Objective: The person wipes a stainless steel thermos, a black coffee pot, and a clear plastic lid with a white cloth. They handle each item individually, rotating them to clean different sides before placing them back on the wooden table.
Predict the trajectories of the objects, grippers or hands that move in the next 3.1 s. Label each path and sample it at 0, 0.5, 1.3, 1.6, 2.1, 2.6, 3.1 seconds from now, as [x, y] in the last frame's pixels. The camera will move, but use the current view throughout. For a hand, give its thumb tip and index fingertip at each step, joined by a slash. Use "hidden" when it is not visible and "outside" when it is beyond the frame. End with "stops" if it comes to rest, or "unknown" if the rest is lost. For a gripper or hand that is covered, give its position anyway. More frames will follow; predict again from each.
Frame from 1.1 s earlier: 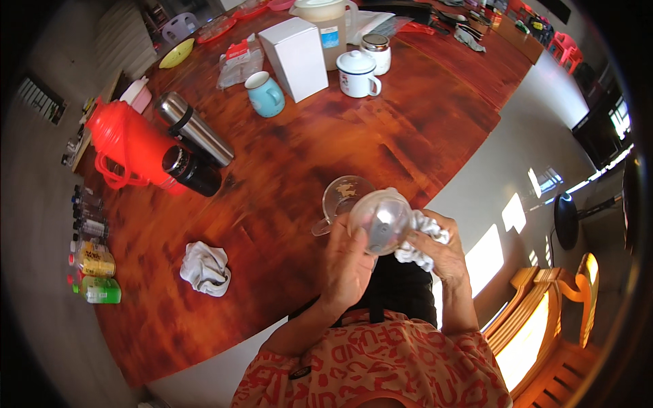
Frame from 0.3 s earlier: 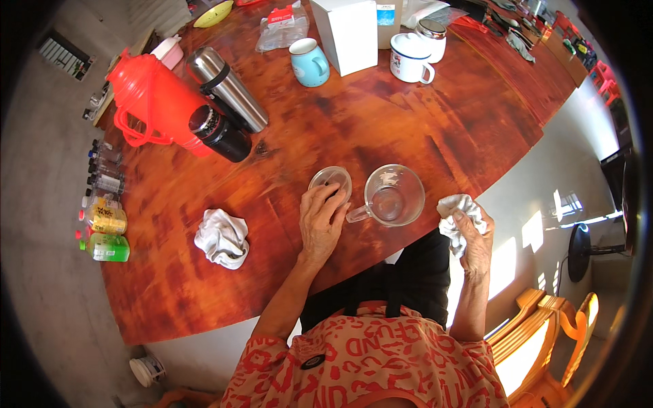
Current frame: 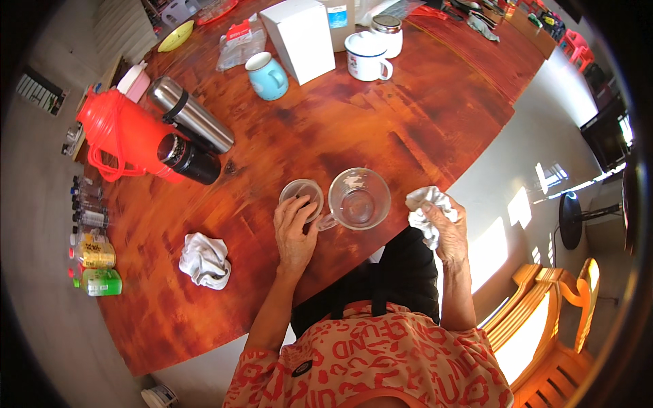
clear glass mug with handle: [358, 200] [358, 200] [359, 203] [362, 213] [360, 215] [351, 195] [365, 207]
white cloth: [428, 211] [433, 215] [425, 219] [429, 212] [384, 193] [367, 224] [380, 177]
left hand: [319, 219]/[315, 205] [320, 214]/[305, 194] [338, 209]/[336, 194] [344, 217]/[341, 193] [339, 215]/[345, 195] [334, 207]/[339, 191] [342, 208]/[349, 190]
right hand: [424, 206]/[420, 196] [432, 207]/[423, 201] [425, 210]/[419, 201] [423, 210]/[421, 192] [376, 196]/[375, 182] [355, 230]/[359, 211] [372, 175]/[362, 172]

